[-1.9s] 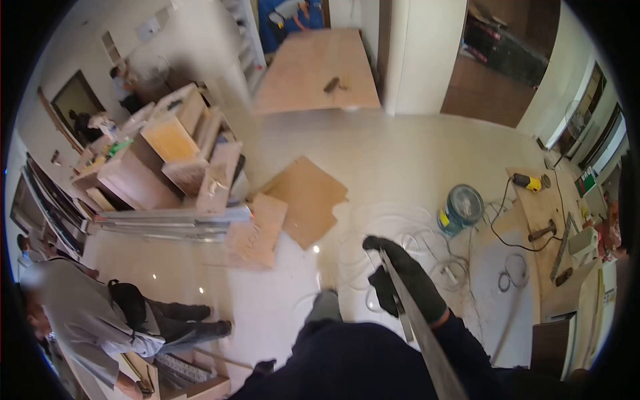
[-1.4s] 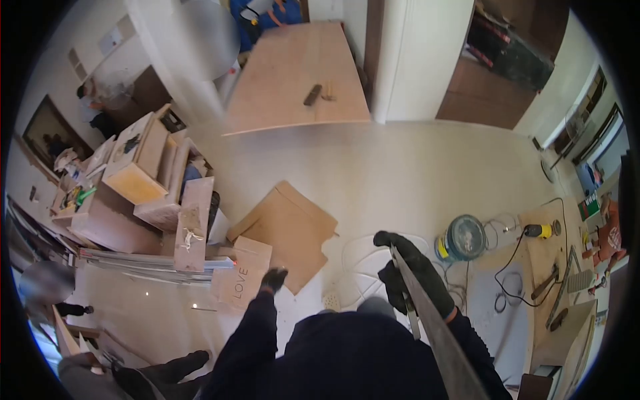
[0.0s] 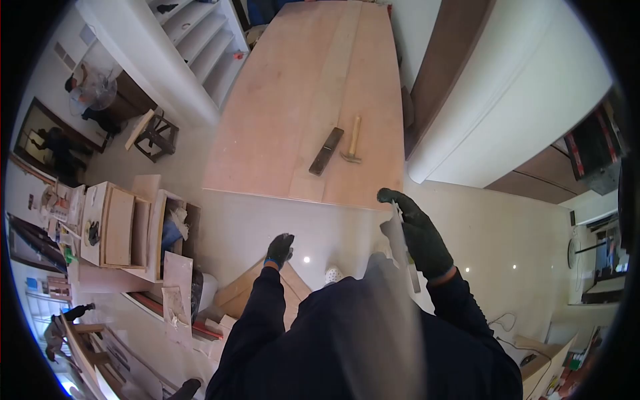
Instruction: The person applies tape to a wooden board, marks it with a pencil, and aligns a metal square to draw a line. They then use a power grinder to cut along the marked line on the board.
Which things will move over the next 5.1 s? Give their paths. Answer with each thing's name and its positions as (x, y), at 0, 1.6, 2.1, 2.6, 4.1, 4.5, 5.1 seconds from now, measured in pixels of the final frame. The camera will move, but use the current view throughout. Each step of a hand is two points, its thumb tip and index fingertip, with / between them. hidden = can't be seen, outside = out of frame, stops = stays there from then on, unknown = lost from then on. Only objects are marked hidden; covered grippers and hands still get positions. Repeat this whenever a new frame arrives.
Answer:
left hand: (292, 243)/(293, 241) (382, 367)/(377, 365) (417, 374)/(412, 377) outside outside outside outside
right hand: (391, 228)/(384, 199) (348, 229)/(347, 233) (310, 304)/(312, 303) (266, 365)/(268, 365) outside outside outside

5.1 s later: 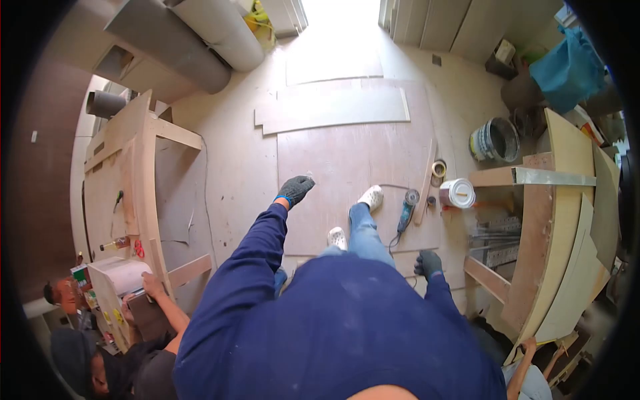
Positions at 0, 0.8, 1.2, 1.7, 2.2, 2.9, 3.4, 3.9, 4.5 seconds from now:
teal angle grinder: (407, 212) (407, 212) (407, 212) (407, 212) (413, 182) (420, 131) (412, 119) (427, 107) (401, 99)
left hand: (314, 182)/(309, 186) (346, 142)/(333, 145) (333, 108)/(325, 114) (371, 118)/(370, 114) (402, 141)/(398, 142) (427, 118)/(426, 117) (418, 112)/(404, 98) (424, 133)/(431, 116) (406, 141)/(410, 128)
right hand: (421, 249)/(421, 253) (431, 214)/(430, 216) (422, 158)/(421, 160) (415, 195)/(414, 198) (402, 205)/(411, 211) (418, 135)/(418, 131) (409, 139)/(417, 130) (425, 122)/(424, 115) (401, 113)/(409, 105)

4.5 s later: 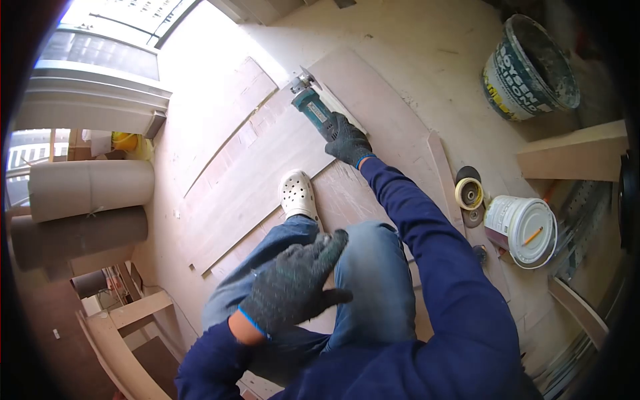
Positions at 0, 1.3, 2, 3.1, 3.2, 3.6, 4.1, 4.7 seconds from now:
left hand: (347, 295)/(341, 237) (328, 279)/(322, 224) (329, 277)/(322, 222) (332, 276)/(328, 224) (332, 276)/(328, 223) (334, 281)/(331, 226) (334, 282)/(330, 225) (341, 284)/(337, 226)
right hand: (331, 146)/(337, 114) (324, 129)/(331, 105) (324, 132)/(333, 113) (327, 136)/(338, 116) (326, 134)/(337, 115) (326, 133)/(337, 114) (331, 139)/(342, 120) (334, 141)/(344, 121)

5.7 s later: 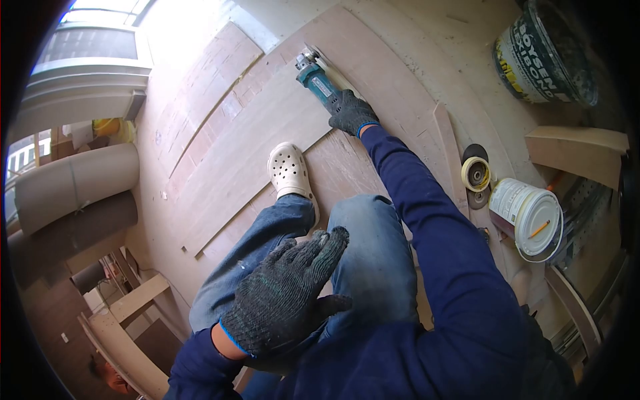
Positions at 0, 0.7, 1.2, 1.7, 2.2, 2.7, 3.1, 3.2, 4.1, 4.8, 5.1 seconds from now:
teal angle grinder: (321, 85) (321, 85) (322, 85) (328, 93) (322, 86) (332, 97) (326, 90) (327, 91) (332, 97) (331, 96) (340, 107)
right hand: (335, 120)/(347, 99) (336, 119)/(346, 96) (336, 118)/(347, 98) (343, 128)/(354, 106) (337, 120)/(347, 98) (347, 133)/(360, 110) (340, 124)/(351, 103) (341, 126)/(353, 104) (346, 135)/(357, 109) (347, 129)/(356, 109) (356, 145)/(365, 122)

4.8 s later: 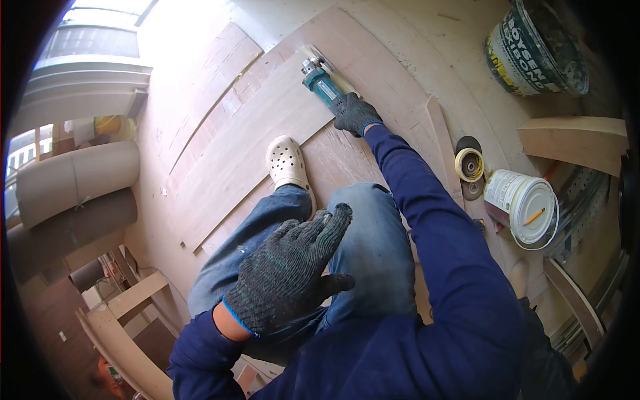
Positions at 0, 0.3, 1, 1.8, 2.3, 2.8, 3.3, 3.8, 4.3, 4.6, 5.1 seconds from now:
teal angle grinder: (327, 90) (335, 100) (330, 92) (330, 93) (343, 108) (334, 97) (346, 112) (336, 101) (351, 119) (343, 109) (347, 114)
right hand: (341, 121)/(351, 103) (350, 136)/(359, 114) (343, 125)/(355, 105) (344, 126)/(356, 106) (358, 146)/(369, 124) (346, 135)/(355, 109) (360, 150)/(371, 127) (350, 136)/(361, 114) (367, 157)/(377, 133) (358, 146)/(369, 125) (362, 152)/(373, 131)

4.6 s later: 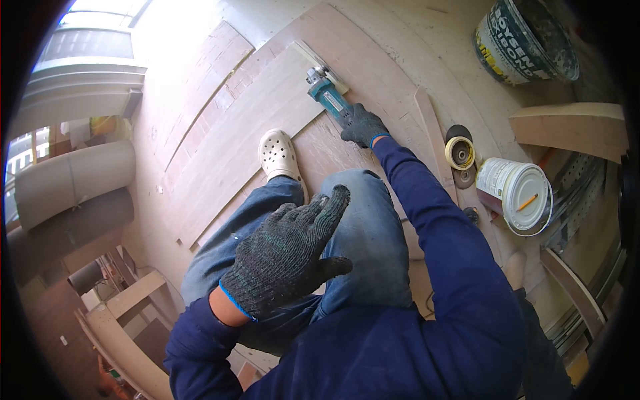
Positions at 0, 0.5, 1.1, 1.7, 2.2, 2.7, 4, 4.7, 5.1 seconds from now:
teal angle grinder: (332, 100) (336, 105) (332, 100) (343, 113) (343, 113) (333, 102) (337, 106) (341, 110) (340, 110)
right hand: (347, 136)/(358, 115) (351, 141)/(362, 121) (348, 137)/(359, 115) (361, 151)/(370, 127) (359, 151)/(369, 127) (349, 139)/(359, 117) (353, 143)/(363, 123) stops

